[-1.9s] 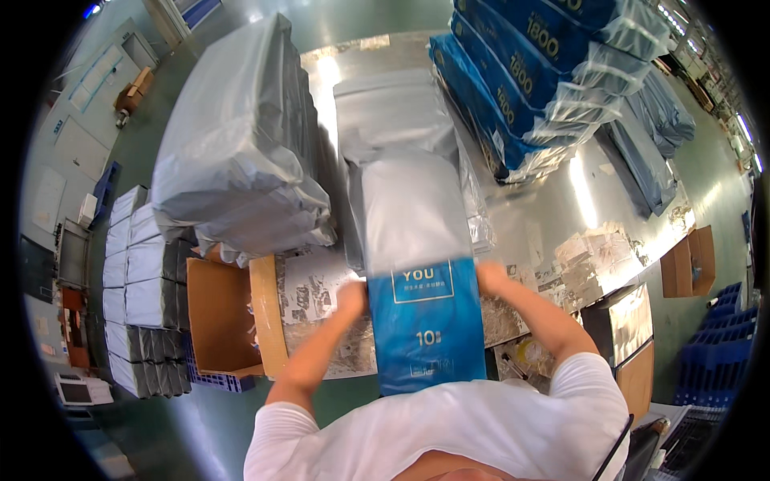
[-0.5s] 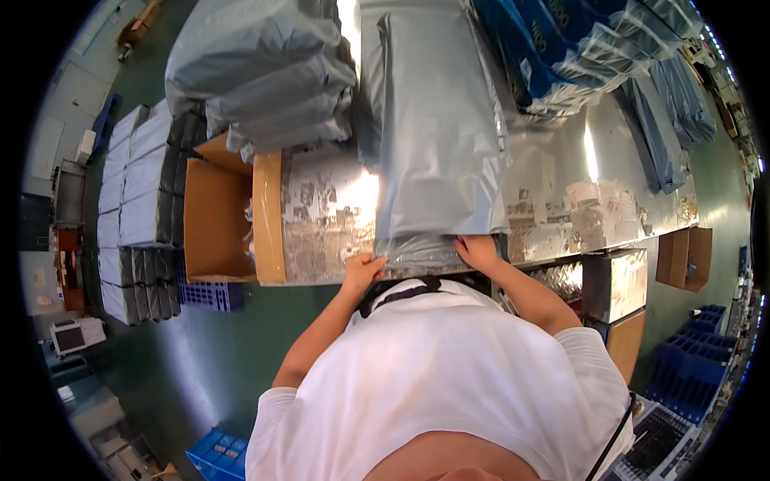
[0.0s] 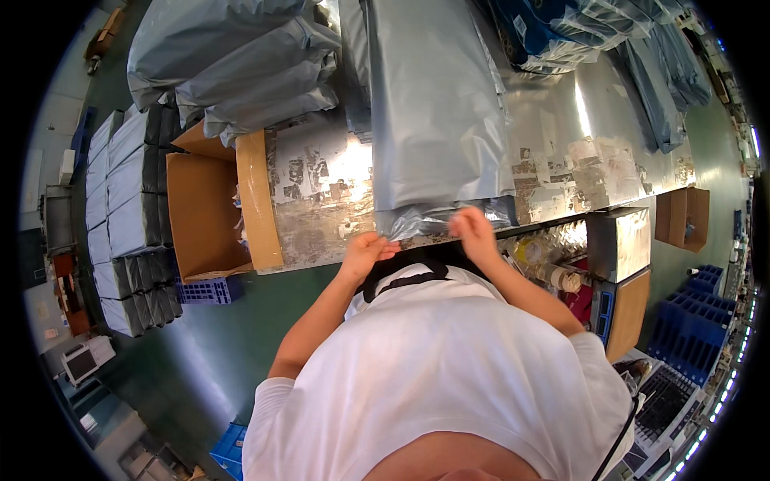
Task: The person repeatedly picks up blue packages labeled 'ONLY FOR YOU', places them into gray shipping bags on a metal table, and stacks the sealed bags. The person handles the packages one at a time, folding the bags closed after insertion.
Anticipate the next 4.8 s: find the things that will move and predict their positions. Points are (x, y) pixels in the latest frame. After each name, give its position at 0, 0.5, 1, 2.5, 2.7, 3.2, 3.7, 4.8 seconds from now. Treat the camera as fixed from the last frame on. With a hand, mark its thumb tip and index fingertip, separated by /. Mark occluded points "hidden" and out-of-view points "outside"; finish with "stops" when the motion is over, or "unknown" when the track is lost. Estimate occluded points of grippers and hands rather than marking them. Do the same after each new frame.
gray shipping bag: (436, 114) (436, 104) (432, 91) (434, 33) outside outside stops
left hand: (385, 238)/(391, 241) (359, 216)/(380, 203) (364, 192)/(372, 186) (401, 119)/(361, 69) (283, 65)/(247, 6) unknown
right hand: (458, 220)/(455, 221) (532, 203)/(521, 187) (513, 187)/(511, 181) (502, 133)/(463, 125) (504, 54)/(454, 41) outside (476, 179)/(474, 168) unknown

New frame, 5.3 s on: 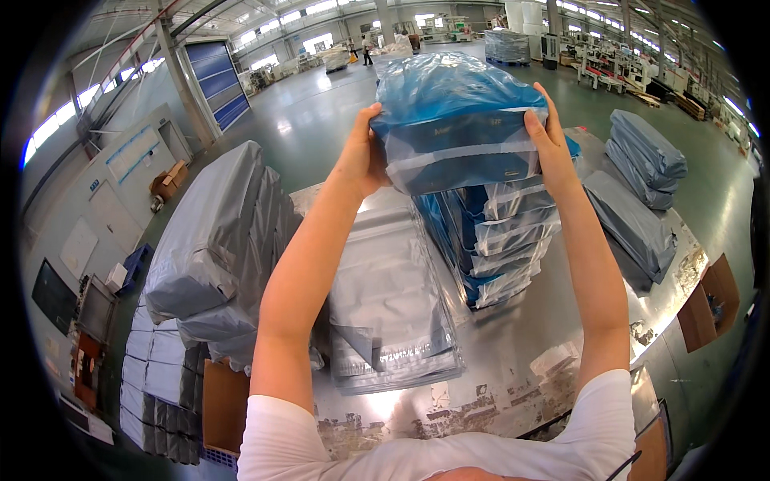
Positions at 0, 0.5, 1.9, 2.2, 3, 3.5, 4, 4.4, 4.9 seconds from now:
blue 'ONLY FOR YOU' package: (457, 114) (457, 118) (383, 275) (383, 275) (383, 275) (383, 275) (381, 289) (381, 291) (376, 294)
gray shipping bag: (385, 295) (385, 295) (401, 356) (394, 353) (393, 356) (392, 352) (389, 372) stops
left hand: (376, 103)/(407, 121) (376, 107)/(404, 120) (365, 352)/(359, 348) (353, 341)/(352, 344) (350, 351)/(346, 356) (356, 352)/(351, 358) (358, 348)/(342, 339) stops
right hand: (531, 110)/(535, 88) (541, 108)/(535, 89) (433, 316)/(431, 305) (439, 321)/(437, 319) (453, 353)/(451, 352) (446, 355)/(442, 352) (395, 325)/(423, 311) (395, 329)/(420, 310) (395, 331)/(416, 316)

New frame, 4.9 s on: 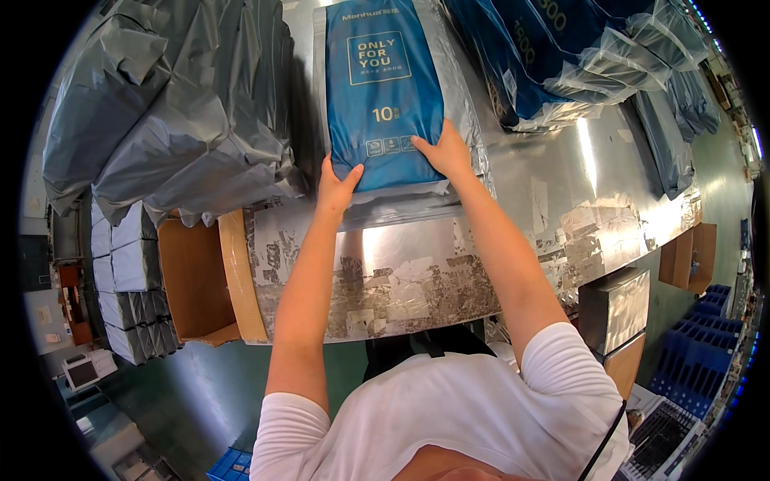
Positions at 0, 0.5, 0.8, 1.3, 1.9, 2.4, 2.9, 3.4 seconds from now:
blue 'ONLY FOR YOU' package: (383, 91) (385, 90) (408, 200) (417, 262) (417, 262) (417, 262) hidden hidden
gray shipping bag: (399, 198) (399, 198) (399, 198) (384, 93) (391, 84) (393, 91) (425, 204) (411, 170)
left hand: (361, 167)/(339, 153) (365, 172)/(338, 157) (345, 262)/(348, 251) (350, 213)/(351, 198) (342, 146)/(342, 146) (340, 178)/(342, 176) (373, 342)/(370, 330) (369, 315)/(357, 313)
right hand: (414, 141)/(440, 124) (426, 139)/(442, 125) (477, 233)/(476, 222) (482, 186)/(475, 189) (462, 128)/(463, 127) (466, 164)/(468, 164) (471, 325)/(471, 316) (468, 326)/(483, 326)

